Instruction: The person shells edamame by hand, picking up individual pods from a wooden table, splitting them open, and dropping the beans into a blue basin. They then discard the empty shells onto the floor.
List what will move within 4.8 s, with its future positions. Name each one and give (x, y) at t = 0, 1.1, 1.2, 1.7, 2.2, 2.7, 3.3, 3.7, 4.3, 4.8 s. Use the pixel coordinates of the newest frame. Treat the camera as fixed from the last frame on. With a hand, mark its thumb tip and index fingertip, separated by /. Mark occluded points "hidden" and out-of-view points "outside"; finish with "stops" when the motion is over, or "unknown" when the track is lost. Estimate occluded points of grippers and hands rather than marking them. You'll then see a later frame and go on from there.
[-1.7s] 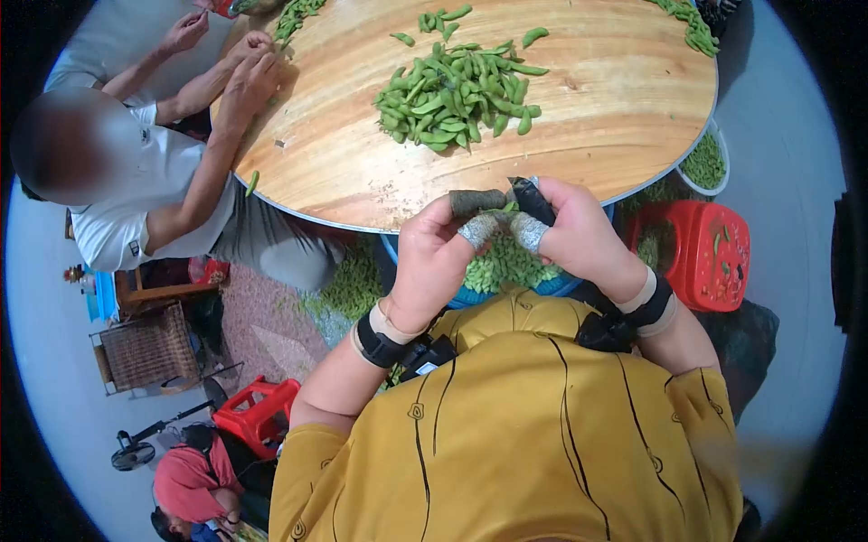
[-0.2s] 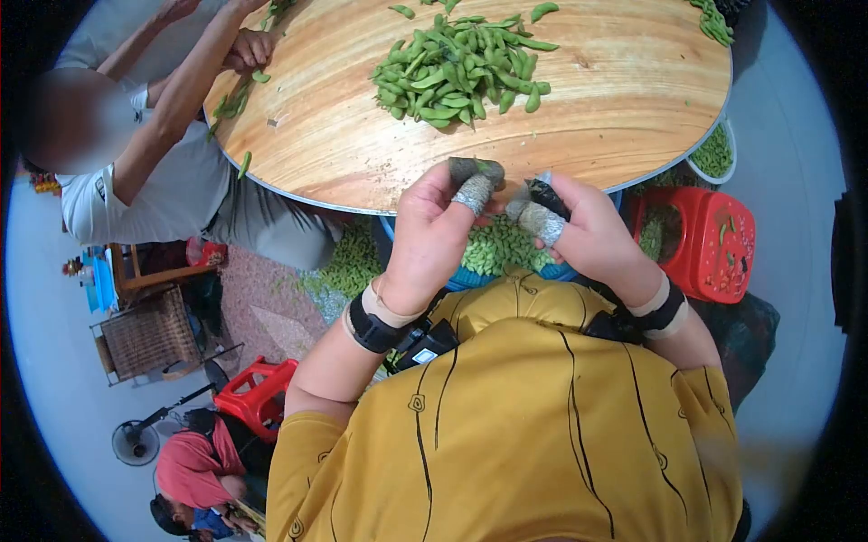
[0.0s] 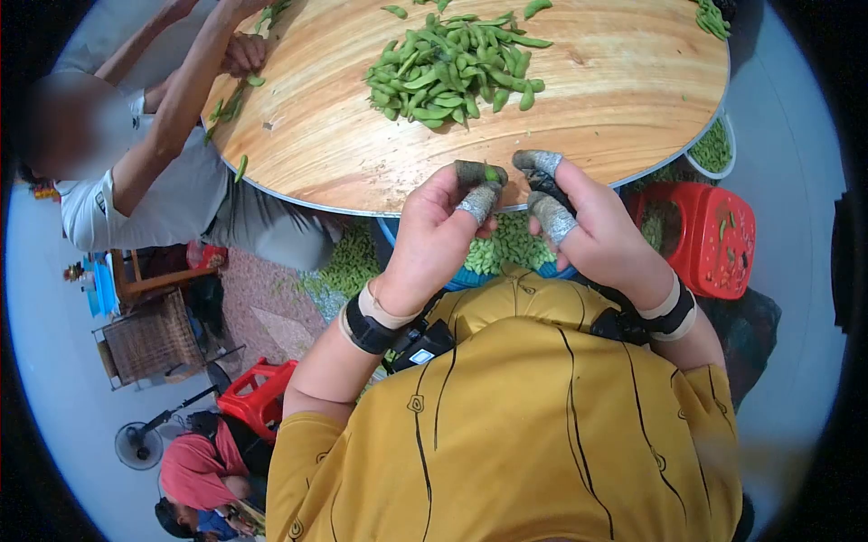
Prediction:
small black knife: (548, 188) (557, 206) (559, 200) (524, 210) (547, 107) (569, 159) (565, 191) (558, 194) (530, 223) (535, 92)
green edamame pod: (491, 175) (519, 206) (522, 212) (514, 239) (394, 270) hidden hidden hidden hidden hidden
green edamame pod: (526, 98) (526, 98) (526, 98) (526, 98) (525, 97) (531, 164) (524, 182) (517, 185) (510, 243) (387, 273)
left hand: (486, 195)/(499, 180) (492, 207)/(511, 212) (498, 210)/(516, 215) (506, 220)/(512, 232) (392, 299)/(376, 284) (503, 187)/(506, 162) (510, 193)/(518, 196) (485, 181)/(517, 206) (488, 251)/(503, 265) (390, 293)/(366, 288)
right hand: (547, 222)/(528, 184) (537, 223)/(520, 193) (535, 224)/(518, 198) (524, 238)/(532, 212) (532, 124)/(544, 115) (540, 167)/(542, 172) (562, 201)/(528, 166) (542, 209)/(520, 173) (519, 264)/(519, 234) (526, 113)/(523, 92)

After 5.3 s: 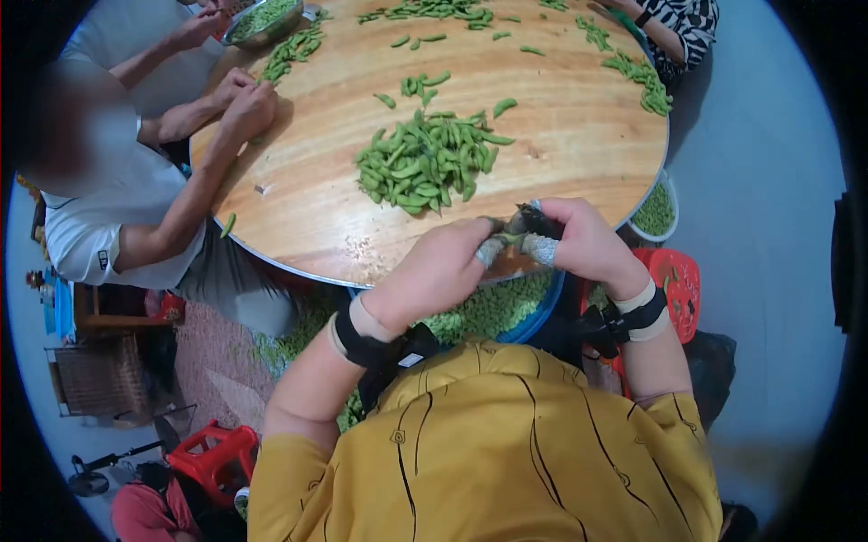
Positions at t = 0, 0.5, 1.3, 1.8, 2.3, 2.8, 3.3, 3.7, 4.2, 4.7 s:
small black knife: (540, 222) (525, 250) (516, 256) (516, 266) (500, 286) (501, 293) (491, 305) (488, 332) (514, 156) (537, 193)
green edamame pod: (507, 240) (489, 237) (482, 256) (482, 266) (476, 308) (453, 303) (466, 313) (473, 301) (364, 341) hidden
green edamame pod: (488, 159) (488, 159) (488, 159) (488, 159) (488, 159) (488, 159) (488, 159) (488, 159) (490, 160) (505, 208)
left hand: (483, 233)/(490, 212) (492, 260)/(494, 251) (483, 272)/(484, 264) (475, 270)/(489, 277) (461, 315)/(474, 311) (441, 310)/(438, 310) (452, 300)/(463, 305) (454, 300)/(463, 311) (360, 376)/(344, 362) (460, 267)/(460, 261)
right hand: (520, 247)/(515, 238) (521, 264)/(499, 239) (522, 275)/(489, 247) (517, 284)/(491, 261) (494, 307)/(500, 284) (502, 309)/(497, 288) (494, 317)/(494, 306) (500, 328)/(498, 318) (507, 171)/(514, 161) (520, 213)/(518, 199)

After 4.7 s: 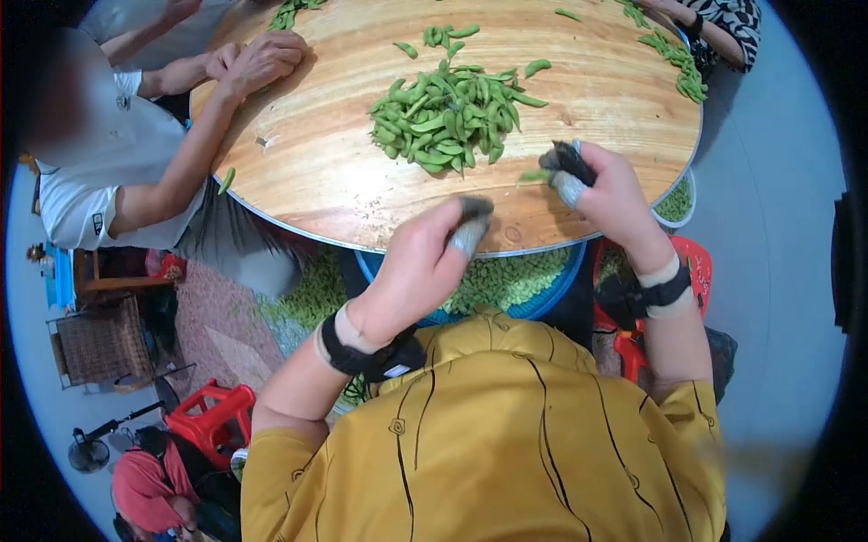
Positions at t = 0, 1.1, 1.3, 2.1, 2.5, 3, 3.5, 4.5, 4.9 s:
small black knife: (574, 163) (544, 231) (537, 233) (545, 249) (503, 277) (515, 134) (573, 174) (534, 232) (557, 270)
green edamame pod: (536, 175) (515, 231) (506, 236) (506, 249) (485, 281) (484, 293) hidden hidden hidden
green edamame pod: hidden hidden hidden hidden hidden hidden (518, 161) (503, 215) (510, 231)
left hand: (485, 237)/(484, 229) (499, 236)/(511, 240) (503, 250)/(503, 244) (499, 260)/(510, 265) (465, 283)/(484, 277) (459, 291)/(485, 277) (338, 322)/(349, 303) (488, 241)/(499, 232) (492, 253)/(499, 248)
right hand: (554, 182)/(552, 167) (545, 247)/(514, 218) (538, 248)/(513, 233) (530, 262)/(519, 240) (512, 296)/(519, 277) (506, 148)/(519, 135) (547, 157)/(540, 155) (541, 258)/(508, 218) (531, 242)/(503, 229)

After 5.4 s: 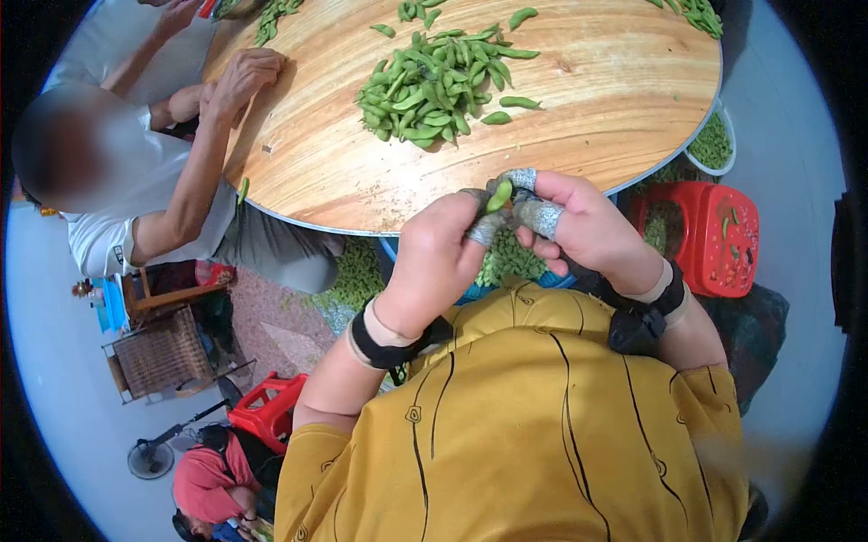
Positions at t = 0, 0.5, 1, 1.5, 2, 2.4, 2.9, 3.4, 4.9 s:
small black knife: (537, 214) (545, 203) (535, 208) (538, 212) (544, 235) (535, 220) (518, 214) (527, 250) (559, 207)
green edamame pod: (499, 196) (496, 206) (501, 219) (495, 216) (494, 208) (492, 232) (390, 266) hidden hidden
short edamame pod: (496, 118) (496, 118) (496, 118) (496, 118) (496, 118) (496, 118) (496, 118) (496, 118) (521, 199)
left hand: (484, 218)/(476, 205) (479, 227)/(492, 227) (478, 244)/(495, 240) (473, 243)/(496, 227) (480, 234)/(495, 215) (490, 247)/(500, 226) (401, 275)/(398, 251) (479, 180)/(493, 157) (502, 220)/(517, 211)
right hand: (529, 216)/(497, 201) (522, 221)/(521, 191) (526, 229)/(526, 206) (522, 234)/(512, 213) (508, 223)/(500, 220) (515, 241)/(500, 236) (516, 228)/(508, 211) (535, 264)/(532, 243) (562, 227)/(525, 187)

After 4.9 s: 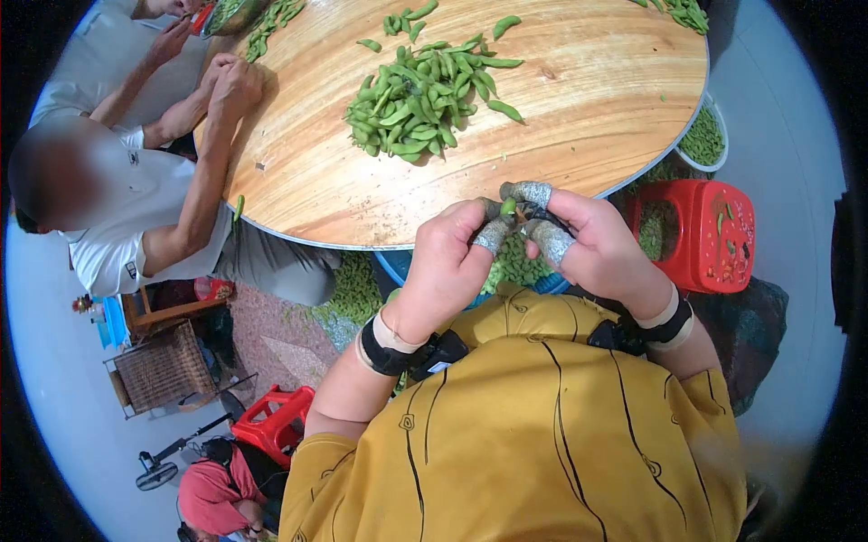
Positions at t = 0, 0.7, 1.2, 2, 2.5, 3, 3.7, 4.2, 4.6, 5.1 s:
small black knife: (544, 217) (544, 236) (522, 202) (540, 209) (535, 222) (523, 235) (534, 242) (527, 269) (511, 58) (534, 92)
short edamame pod: (509, 209) (504, 237) hidden hidden hidden hidden hidden hidden hidden hidden
long edamame pod: (506, 110) (506, 110) (506, 110) (482, 179) (503, 213) (498, 238) (500, 243) (503, 273) (506, 266) hidden
green edamame pod: hidden hidden hidden hidden hidden hidden hidden hidden (481, 57) (499, 97)
left hand: (489, 232)/(504, 222) (474, 232)/(500, 236) (415, 312)/(398, 309) (475, 206)/(495, 195) (491, 238)/(498, 239) (488, 264)/(478, 251) (490, 272)/(502, 278) (475, 290)/(478, 276) (487, 269)/(503, 250) (433, 289)/(455, 281)
right hand: (548, 236)/(510, 198) (520, 252)/(503, 222) (514, 214)/(519, 196) (514, 233)/(509, 201) (540, 243)/(498, 213) (524, 252)/(490, 238) (517, 265)/(504, 241) (536, 275)/(540, 262) (510, 70)/(515, 62) (507, 103)/(512, 107)

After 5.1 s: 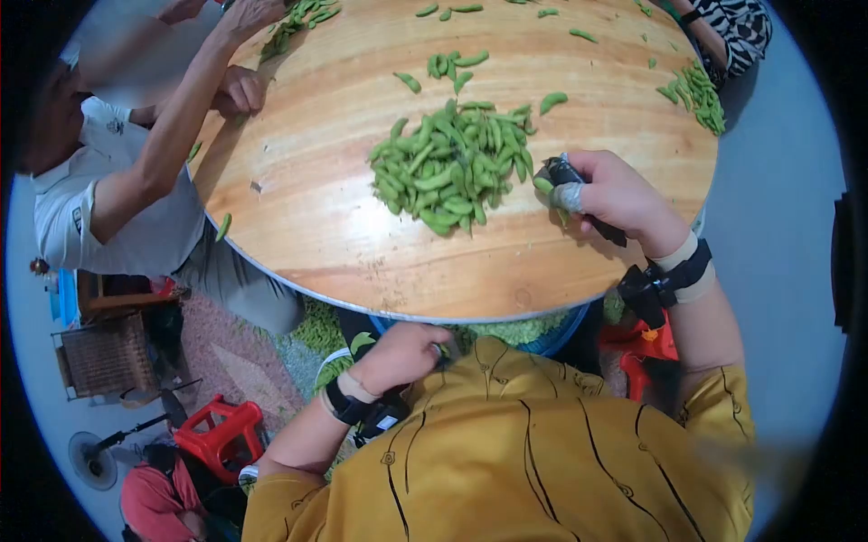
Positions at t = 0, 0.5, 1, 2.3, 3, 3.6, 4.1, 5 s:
small black knife: (580, 192) (543, 378) (542, 363) (541, 343) (524, 350) (522, 338) (521, 350) (588, 133)
green edamame pod: (545, 188) (498, 369) (510, 351) (518, 338) (508, 351) (503, 349) (507, 341) hidden
curved edamame pod: (552, 102) (552, 102) (552, 102) (552, 102) (552, 102) (552, 102) (552, 102) (568, 130)
left hand: (428, 353)/(449, 347) (445, 408)/(441, 369) (505, 373)/(516, 364) (505, 350)/(499, 343) (477, 370)/(500, 368) (484, 373)/(506, 367) (495, 374)/(513, 366) (473, 356)/(481, 326)
right hand: (553, 198)/(553, 199) (508, 369)/(491, 354) (544, 386)/(519, 359) (543, 358)/(520, 348) (515, 365)/(524, 349) (519, 354)/(522, 340) (522, 364)/(529, 348) (582, 147)/(587, 141)

